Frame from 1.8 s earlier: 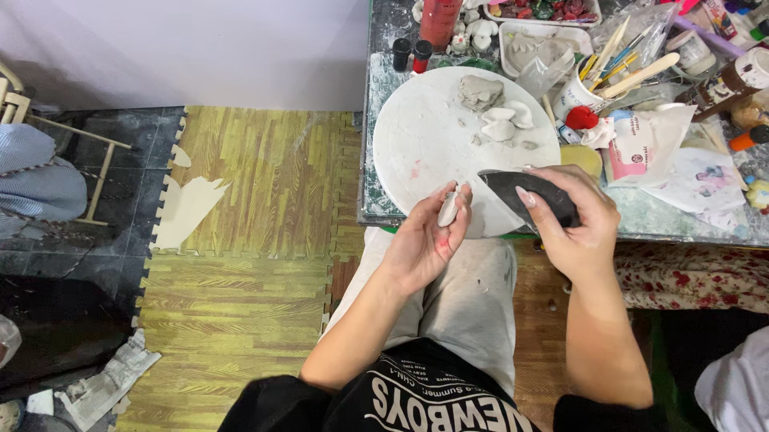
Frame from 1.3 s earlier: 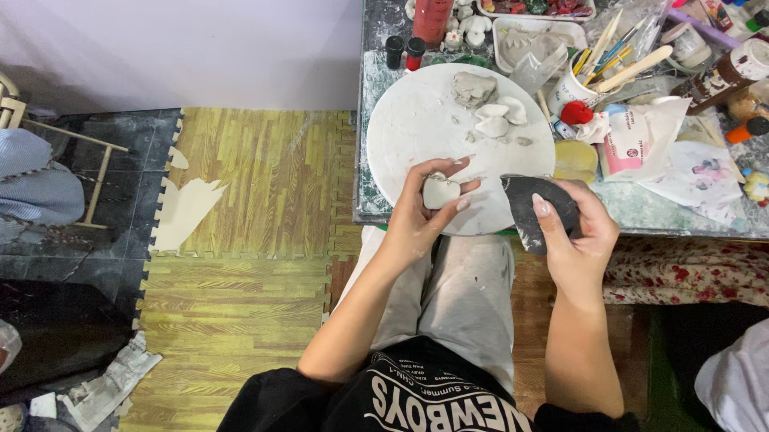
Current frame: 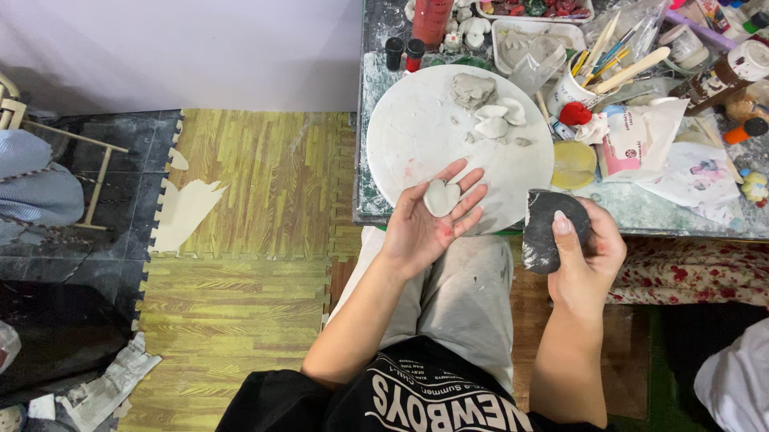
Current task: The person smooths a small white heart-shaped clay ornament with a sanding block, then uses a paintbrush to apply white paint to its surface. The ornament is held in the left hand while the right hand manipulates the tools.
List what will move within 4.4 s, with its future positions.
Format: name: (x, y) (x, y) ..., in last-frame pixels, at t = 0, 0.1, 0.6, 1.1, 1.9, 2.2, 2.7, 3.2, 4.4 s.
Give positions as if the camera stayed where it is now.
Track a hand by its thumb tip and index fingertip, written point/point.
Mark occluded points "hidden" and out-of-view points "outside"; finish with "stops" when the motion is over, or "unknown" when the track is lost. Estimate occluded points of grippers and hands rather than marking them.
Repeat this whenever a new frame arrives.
white clay heart ornament with key ring: (441, 198) (426, 201) (430, 208) (438, 210) (462, 217) (456, 229) (472, 232) (467, 240) (510, 233)
folded black and gray sandpaper disc: (553, 229) (539, 233) (530, 240) (626, 227) (600, 253) (578, 274) (609, 290) (603, 307) (692, 262)
left hand: (421, 180)/(461, 162) (409, 181)/(449, 163) (405, 181)/(453, 163) (414, 181)/(458, 158) (438, 191)/(474, 174) (432, 212)/(465, 188) (444, 216)/(477, 181) (436, 215)/(489, 199) (483, 195)/(534, 186)
right hand: (557, 219)/(566, 203) (546, 221)/(554, 204) (535, 225)/(543, 205) (656, 203)/(643, 182) (562, 243)/(593, 220) (548, 259)/(575, 237) (568, 271)/(607, 252) (569, 290)/(602, 274) (627, 244)/(662, 204)

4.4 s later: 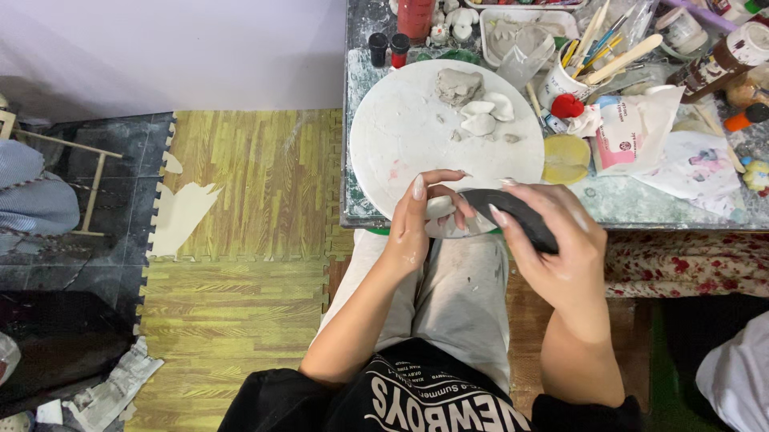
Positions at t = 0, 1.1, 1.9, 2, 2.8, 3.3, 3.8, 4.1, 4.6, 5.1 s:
white clay heart ornament with key ring: (440, 208) hidden (440, 186) (444, 184) (459, 183) (464, 188) (517, 167) (500, 176) (496, 173) (504, 175)
folded black and gray sandpaper disc: (511, 216) (474, 214) (611, 148) (594, 138) (589, 162) stops
left hand: (417, 182)/(460, 174) (431, 183)/(450, 164) (429, 163)/(451, 160) (431, 162)/(453, 159) (448, 161)/(463, 125) (454, 165)/(446, 115) (448, 165)/(453, 162) (459, 163)/(480, 183) (480, 161)/(492, 163) (487, 166)/(490, 164)
right hand: (503, 211)/(514, 185) (471, 213)/(472, 183) (611, 135)/(632, 124) (595, 133)/(622, 114) (462, 213)/(503, 167) (454, 207)/(496, 165) (500, 186)/(564, 151) (489, 196)/(543, 156) (489, 191)/(538, 154) (498, 194)/(549, 164)

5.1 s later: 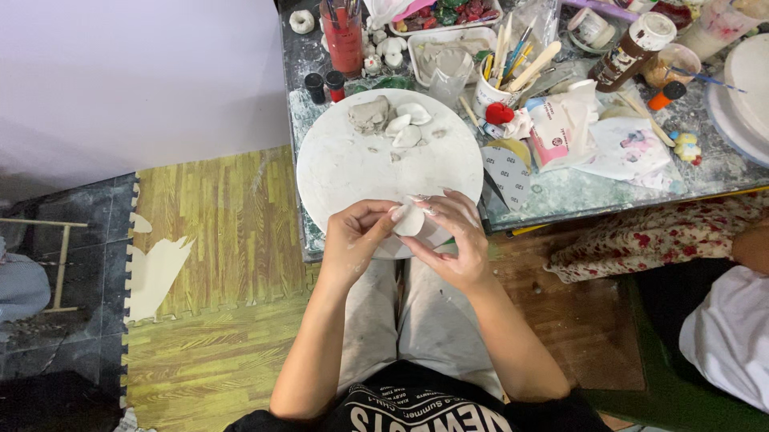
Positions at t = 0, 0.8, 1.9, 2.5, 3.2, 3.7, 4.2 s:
white clay heart ornament with key ring: (407, 220) (418, 189) (397, 192) stops
small white paint bottle: hidden hidden (449, 217) (373, 282) (341, 185) (345, 166) (338, 170)
white bottle cap: hidden hidden (472, 188) (403, 267) (472, 177) (451, 162) (451, 162)
left hand: (393, 212)/(398, 209) (409, 191)/(408, 169) (472, 235)/(436, 202) (357, 302)/(381, 306) (358, 212)/(352, 184) (366, 184)/(298, 142) (326, 231)/(318, 210)
right hand: (404, 239)/(431, 211) (599, 106)/(615, 103) (452, 187)/(473, 180) (411, 323)/(391, 263) (459, 198)/(493, 140) (394, 217)/(420, 162) (396, 211)/(419, 180)

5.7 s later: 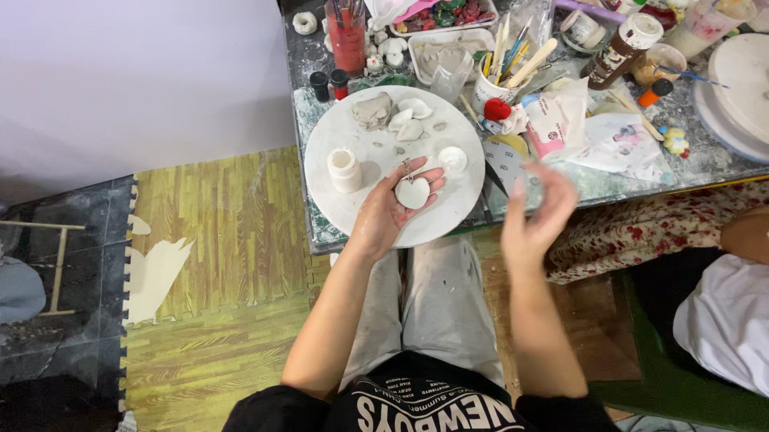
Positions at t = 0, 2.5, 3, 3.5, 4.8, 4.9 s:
white clay heart ornament with key ring: (412, 192) (391, 174) (390, 177) (397, 184) (406, 185) (406, 186)
left hand: (395, 170)/(425, 161) (374, 151)/(408, 148) (374, 154)/(407, 149) (378, 162)/(409, 155) (388, 168)/(414, 156) (388, 168)/(413, 156)

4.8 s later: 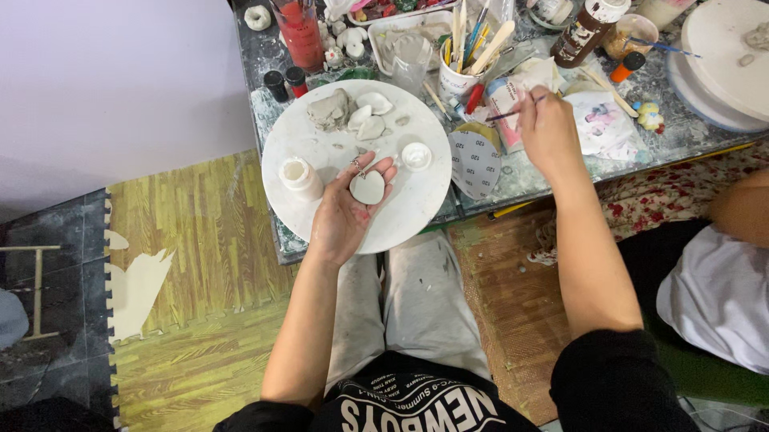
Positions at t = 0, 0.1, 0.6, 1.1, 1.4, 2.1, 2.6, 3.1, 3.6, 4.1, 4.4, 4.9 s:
white clay heart ornament with key ring: (367, 187) (366, 188) (363, 188) (364, 188) (364, 188) (362, 190) (356, 189) (364, 202) stops
thin blue paintbrush: (517, 110) (520, 105) (539, 113) (516, 119) (517, 133) (520, 105) (467, 230) (487, 188) (474, 202) (462, 207) (449, 226) (479, 201)
small crumpled paint-stained tissue: (478, 115) (478, 115) (478, 115) (478, 115) (478, 115) (482, 119) (415, 198) (401, 211) stops
left hand: (344, 170)/(373, 155) (343, 171)/(373, 155) (340, 172)/(370, 155) (340, 173)/(371, 156) (340, 172)/(369, 156) (338, 175)/(369, 158) (332, 174)/(364, 156) (336, 186)/(370, 167) stops
right hand: (526, 96)/(524, 109) (531, 91)/(530, 104) (555, 108)/(544, 117) (528, 117)/(528, 124) (537, 117)/(532, 130) (478, 125)/(494, 120) (440, 199)/(461, 219) (526, 218)/(490, 191) (498, 188)/(500, 202) (481, 201)/(485, 210) (465, 226)/(471, 232) (493, 187)/(495, 203)

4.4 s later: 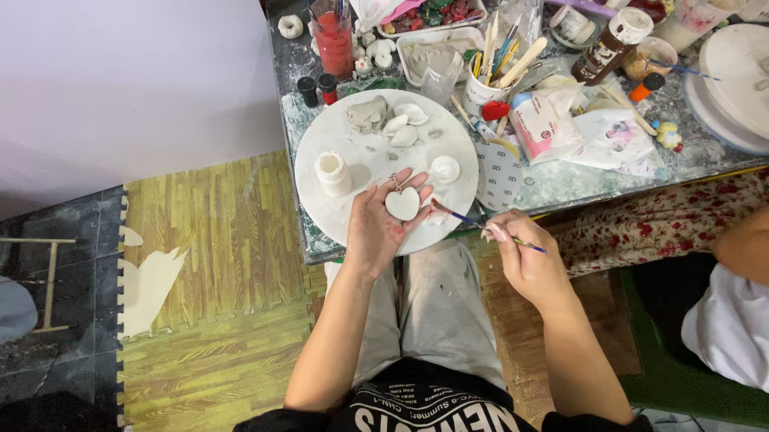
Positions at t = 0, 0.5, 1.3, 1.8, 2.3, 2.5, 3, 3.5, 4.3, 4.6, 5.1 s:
thin blue paintbrush: (487, 227) (519, 203) (476, 228) (509, 202) (494, 210) (477, 224) (508, 218) (489, 202) (493, 217) (509, 207) (635, 190)
right hand: (503, 227)/(509, 233) (534, 189)/(535, 205) (488, 231)/(492, 233) (525, 186)/(522, 202) (508, 202)/(508, 211) (498, 222)/(502, 228) (520, 207)/(520, 217) (504, 190)/(505, 204) (502, 212)/(497, 216) (530, 199)/(524, 207) (652, 195)/(640, 201)

